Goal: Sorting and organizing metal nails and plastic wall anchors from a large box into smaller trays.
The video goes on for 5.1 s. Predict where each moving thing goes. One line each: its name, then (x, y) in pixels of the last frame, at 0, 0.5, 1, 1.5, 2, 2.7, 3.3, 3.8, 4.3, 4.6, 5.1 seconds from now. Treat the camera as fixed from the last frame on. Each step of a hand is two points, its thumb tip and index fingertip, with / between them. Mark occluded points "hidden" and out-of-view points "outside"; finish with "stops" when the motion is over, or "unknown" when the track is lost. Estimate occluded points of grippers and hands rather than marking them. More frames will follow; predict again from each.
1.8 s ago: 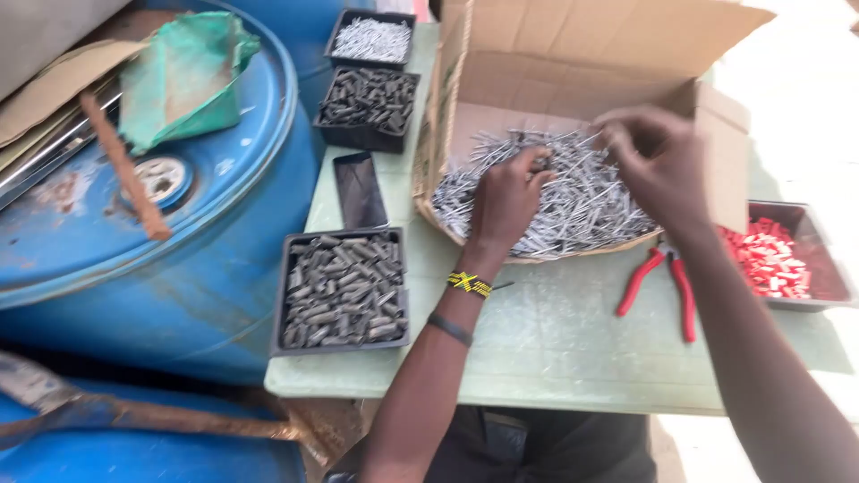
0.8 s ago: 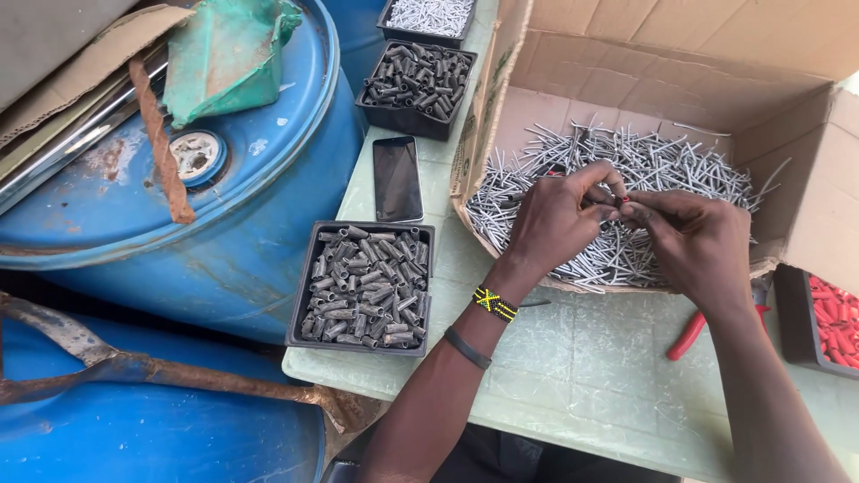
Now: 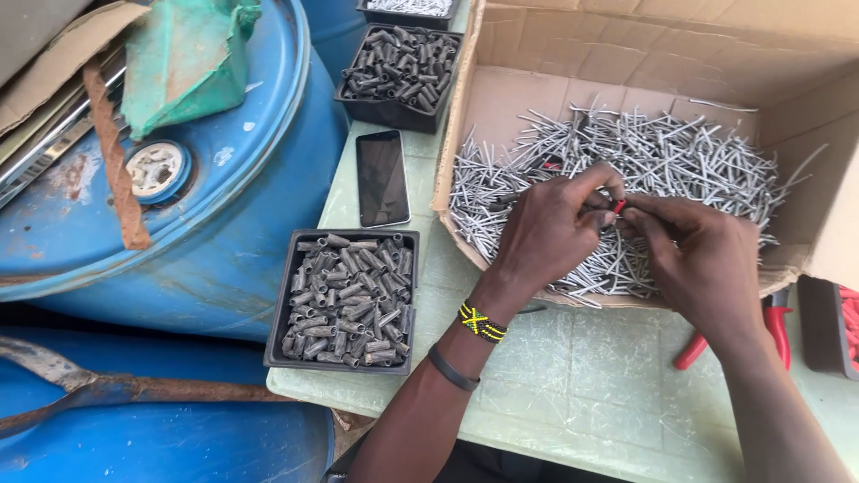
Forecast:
dark grey plastic anchor: (599, 201) (605, 200) (600, 198) hidden hidden hidden (607, 189) (643, 184) hidden hidden hidden
left hand: (592, 214)/(614, 200) (607, 217)/(624, 199) (598, 217)/(625, 200) (594, 210)/(629, 198) (620, 193)/(637, 187) (606, 201)/(631, 188) (613, 200)/(629, 186) (613, 188)/(622, 175) (605, 197)/(621, 185) (603, 196)/(622, 186) (555, 194)/(595, 171)
right hand: (634, 214)/(628, 201) (641, 213)/(632, 199) (637, 213)/(628, 198) (632, 215)/(628, 197) (650, 201)/(645, 192) outside (671, 248)/(675, 204) (643, 192)/(653, 171) (335, 273)/(327, 280) (331, 256)/(329, 253) (635, 177)/(621, 175)

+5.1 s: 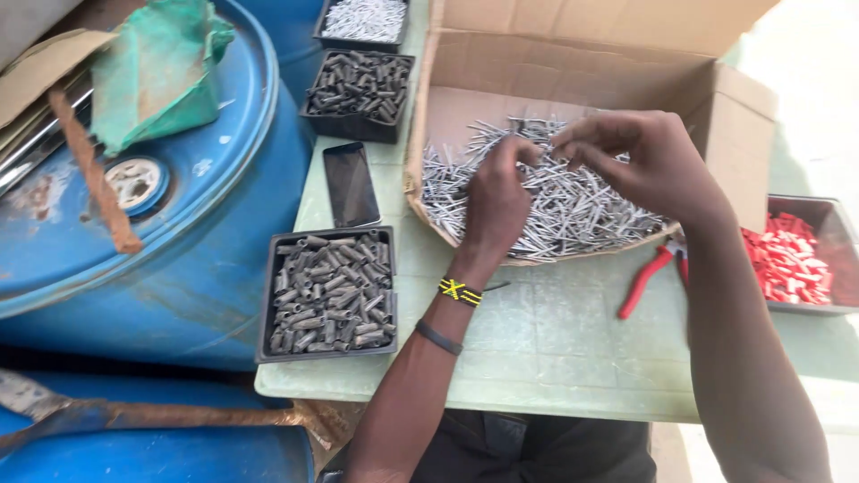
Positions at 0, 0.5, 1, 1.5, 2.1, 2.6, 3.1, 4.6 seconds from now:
left hand: (505, 180)/(535, 157) (520, 176)/(537, 174) (533, 180)/(533, 180) (541, 194)/(534, 189) (574, 174)/(567, 167) (568, 173)/(556, 162) (562, 187)/(558, 174) (546, 215)/(539, 229)
right hand: (564, 152)/(554, 152) (571, 200)/(552, 183) (573, 200)/(558, 179) (573, 202)/(559, 186) (573, 198)/(577, 164) (573, 193)/(576, 166) (563, 180)/(593, 164) (454, 205)/(445, 185)

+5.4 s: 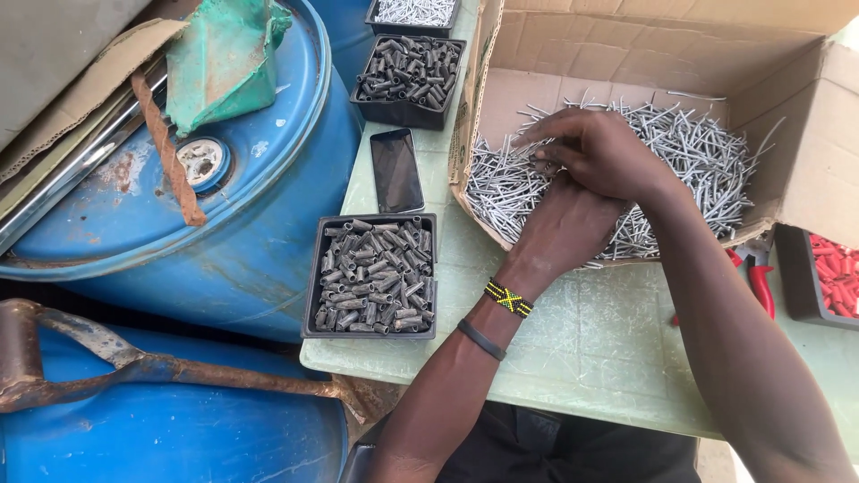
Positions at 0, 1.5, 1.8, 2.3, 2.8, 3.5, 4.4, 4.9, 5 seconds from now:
dark grey plastic anchor: hidden hidden hidden hidden hidden hidden (633, 137) (601, 183) (519, 228)
left hand: (609, 209)/(614, 207) (596, 196)/(624, 198) (596, 197)/(621, 200) (601, 199)/(630, 198) (599, 201)/(620, 201) (602, 208)/(623, 202) (618, 163)/(605, 122) (596, 206)/(611, 169) (587, 248)/(581, 204)
right hand: (538, 154)/(520, 140) (330, 220)/(302, 235) (355, 219)/(282, 241) (387, 230)/(307, 245) (580, 116)/(562, 99) (627, 113)/(620, 111) (643, 128)/(606, 78) (598, 225)/(576, 209) (531, 247)/(496, 238)

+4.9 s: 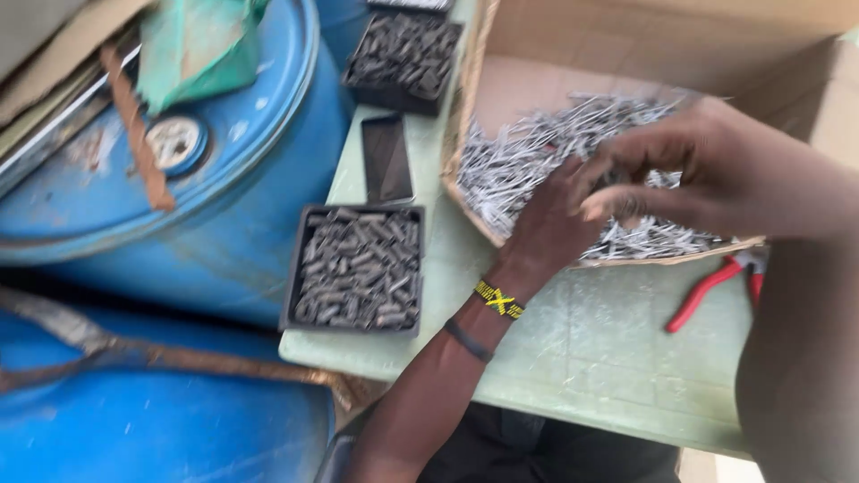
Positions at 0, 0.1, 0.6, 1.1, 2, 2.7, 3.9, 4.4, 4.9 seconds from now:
dark grey plastic anchor: (604, 181) (510, 226) hidden hidden hidden hidden hidden hidden hidden
red plastic anchor: hidden hidden hidden hidden hidden (644, 139) (606, 133) (683, 128) hidden
bent silver nail: hidden hidden hidden hidden hidden (612, 143) (563, 127) (556, 125) (568, 131)
left hand: (598, 201)/(616, 162) (585, 244)/(582, 198) (596, 179)/(622, 180) (583, 177)/(591, 164) (525, 151)/(565, 125) (529, 163)/(561, 143) (591, 130)/(589, 129) (591, 123)/(586, 136) (586, 129)/(593, 129)
right hand: (597, 227)/(575, 207) (522, 249)/(486, 235) (358, 248)/(349, 234) (499, 191)/(478, 181) (578, 206)/(554, 153) (640, 160)/(633, 135) (640, 133)/(613, 126) (684, 134)/(681, 116) outside

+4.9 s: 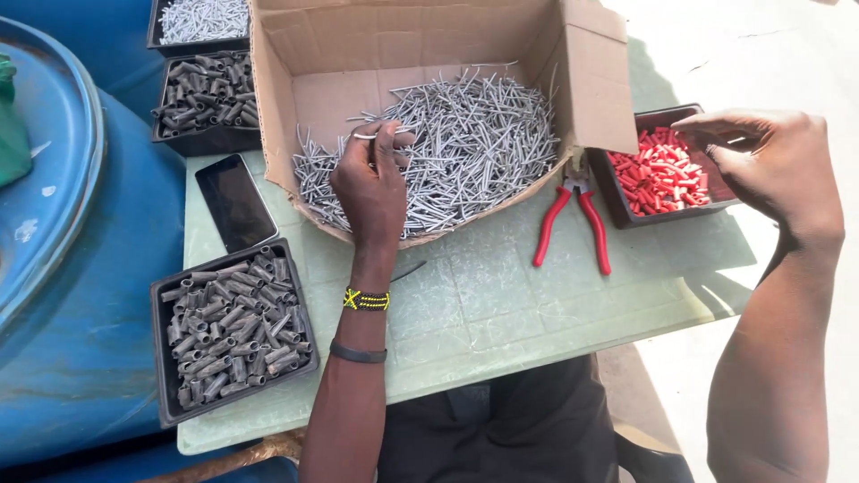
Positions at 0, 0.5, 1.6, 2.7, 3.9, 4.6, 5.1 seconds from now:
red plastic anchor: hidden hidden hidden hidden hidden (381, 125) (421, 119)
left hand: (387, 127)/(398, 126) (410, 128)/(417, 143) (449, 177)/(458, 175) (437, 173)/(446, 176) (451, 177)/(467, 174) (454, 176)/(467, 171) (397, 149)/(404, 122)
right hand: (726, 157)/(681, 128) (442, 185)/(427, 103) (350, 188)/(358, 151) (406, 54)/(432, 74) (381, 130)/(381, 138) (396, 115)/(379, 106) (418, 100)/(421, 85)

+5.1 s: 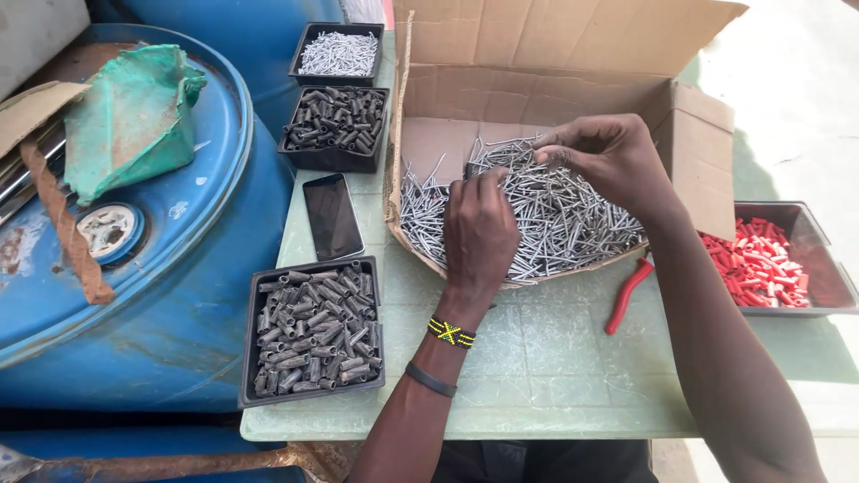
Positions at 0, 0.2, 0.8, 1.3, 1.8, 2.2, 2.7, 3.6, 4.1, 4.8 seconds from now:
red plastic anchor: (525, 175) (546, 176) (573, 183) (577, 185) hidden hidden hidden hidden hidden hidden
dark grey plastic anchor: hidden hidden hidden hidden hidden hidden hidden (536, 175) (508, 185) (524, 180)
left hand: (495, 197)/(508, 174) (525, 195)/(519, 169) (503, 198)/(505, 200) (509, 205)/(510, 202) (506, 208)/(507, 206) (495, 212)/(501, 189) (494, 215)/(509, 196) (526, 198)/(527, 161) (511, 184)/(512, 178) (517, 184)/(518, 174)
right hand: (530, 158)/(534, 145) (548, 184)/(546, 168) (568, 193)/(573, 177) (574, 190)/(577, 180) (819, 244)/(801, 221) (540, 200)/(526, 193) (538, 199)/(538, 189) (541, 182)/(538, 162) (545, 187)/(537, 170) (535, 179)/(533, 171)

